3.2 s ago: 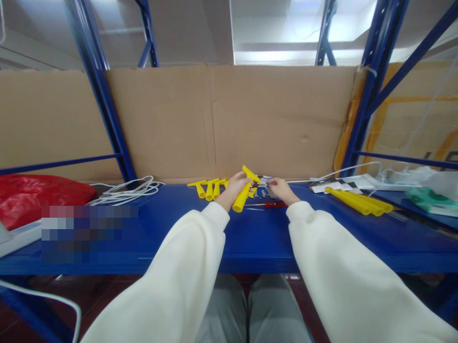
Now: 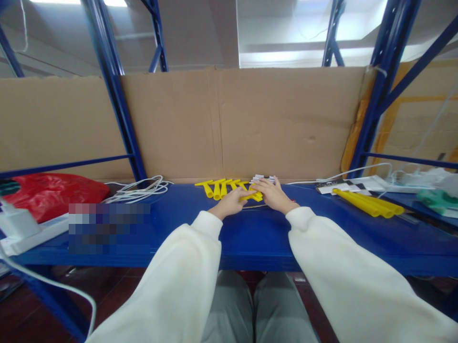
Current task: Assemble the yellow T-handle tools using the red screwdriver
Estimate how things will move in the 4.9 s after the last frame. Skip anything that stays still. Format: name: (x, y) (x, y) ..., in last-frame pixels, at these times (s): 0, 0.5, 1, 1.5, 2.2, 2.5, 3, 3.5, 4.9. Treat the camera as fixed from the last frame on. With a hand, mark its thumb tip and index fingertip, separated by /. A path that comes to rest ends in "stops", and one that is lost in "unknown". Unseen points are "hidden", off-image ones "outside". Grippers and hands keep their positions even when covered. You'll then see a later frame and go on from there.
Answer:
yellow T-handle scraper: (242, 196) (243, 188) (240, 186) (245, 193) (253, 185) (213, 172) (200, 187) stops
small yellow clamp plate: (256, 194) (266, 179) (256, 192) stops
left hand: (246, 200)/(255, 193) (239, 193)/(245, 178) (238, 193)/(241, 179) (243, 198)/(248, 190) (246, 195)/(248, 183) (215, 181)/(212, 173) (206, 194)/(205, 190) (206, 192)/(207, 191) (225, 180)/(211, 167)
right hand: (263, 193)/(247, 187) (265, 182)/(262, 182) (254, 190)/(254, 188) (254, 186)/(253, 190) (274, 171)/(274, 172) (276, 171)/(274, 173) (274, 174)/(272, 175) (275, 174)/(274, 173) (298, 170)/(299, 166)

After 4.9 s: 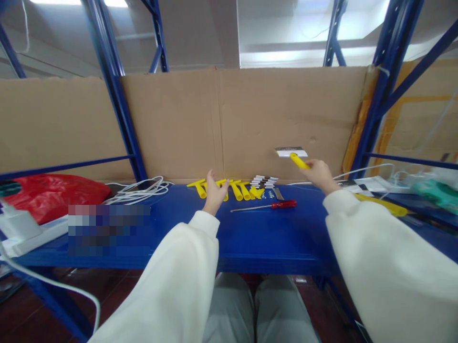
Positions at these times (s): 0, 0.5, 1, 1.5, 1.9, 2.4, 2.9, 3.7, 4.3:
yellow T-handle scraper: (301, 163) (255, 186) (254, 186) (253, 187) (251, 184) (238, 181) (242, 185) (229, 187) (220, 188)
black and white packaging card: (291, 152) (243, 183) (241, 182) (241, 182) (248, 180) (244, 181) (241, 182) (233, 189) (252, 198)
left hand: (226, 181)/(212, 168) (236, 184)/(232, 177) (231, 179)/(227, 177) (233, 181)/(228, 184) (249, 188)/(250, 184) (244, 182)/(244, 178) (241, 184)/(239, 176) (232, 174)/(234, 174) (223, 183)/(211, 176)
right hand: (299, 170)/(300, 167) (257, 193)/(253, 186) (254, 192)/(251, 186) (255, 193)/(251, 187) (255, 191)/(254, 189) (248, 189)/(249, 185) (254, 183)/(252, 183) (245, 185)/(248, 191) (253, 183)/(254, 184)

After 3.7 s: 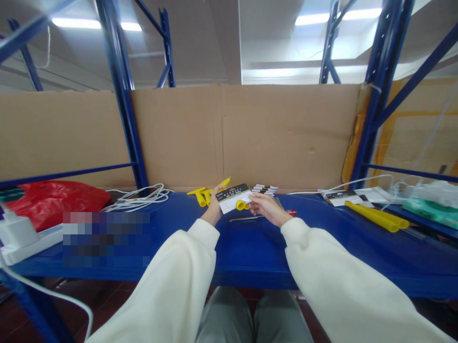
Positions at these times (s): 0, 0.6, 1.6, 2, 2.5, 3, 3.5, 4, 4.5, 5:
yellow T-handle scraper: (229, 195) (220, 197) (227, 208) (232, 214) (231, 214) (230, 217) (230, 220) (227, 220) (217, 220) (215, 221)
black and white packaging card: (233, 198) (252, 207) (341, 198) stops
black and white blade sleeve: hidden hidden (264, 195) (260, 196) (268, 190) (269, 187) (263, 188) (262, 184) stops
left hand: (232, 182)/(234, 182) (223, 192)/(212, 184) (234, 194)/(233, 191) (240, 198)/(241, 195) (238, 195)/(236, 193) (235, 197)/(234, 194) (235, 198)/(235, 195) (237, 201)/(238, 199) (229, 207)/(227, 207) (227, 212)/(225, 216)
right hand: (245, 194)/(248, 200) (253, 192)/(254, 193) (272, 190)/(274, 191) (267, 188)/(271, 190) (272, 183)/(276, 184) (273, 185)/(275, 183) (267, 189)/(269, 186) (273, 186)/(270, 184) (272, 202)/(275, 207) (270, 219)/(273, 217)

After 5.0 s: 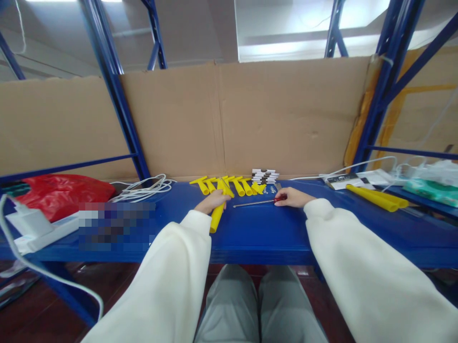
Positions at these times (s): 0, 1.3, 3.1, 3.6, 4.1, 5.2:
right hand: (272, 204)/(274, 202) (273, 196)/(274, 196) (274, 198)/(276, 197) (276, 195)/(273, 189) (276, 192)/(279, 193) (275, 196)/(276, 195)

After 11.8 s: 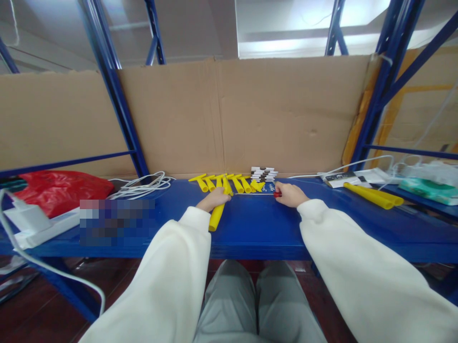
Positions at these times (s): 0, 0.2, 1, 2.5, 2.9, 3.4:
yellow T-handle scraper: (218, 207) (218, 207) (220, 206) (245, 202) (247, 204) (250, 207)
left hand: (228, 198)/(229, 197) (228, 198)/(228, 198) (231, 194)/(232, 193) (253, 190)/(258, 189) (255, 192)/(259, 191) (260, 198)/(259, 199)
right hand: (278, 196)/(275, 193) (276, 197)/(275, 196) (267, 200)/(268, 198) (259, 182)/(257, 185) (260, 182)/(258, 186) (278, 184)/(274, 186)

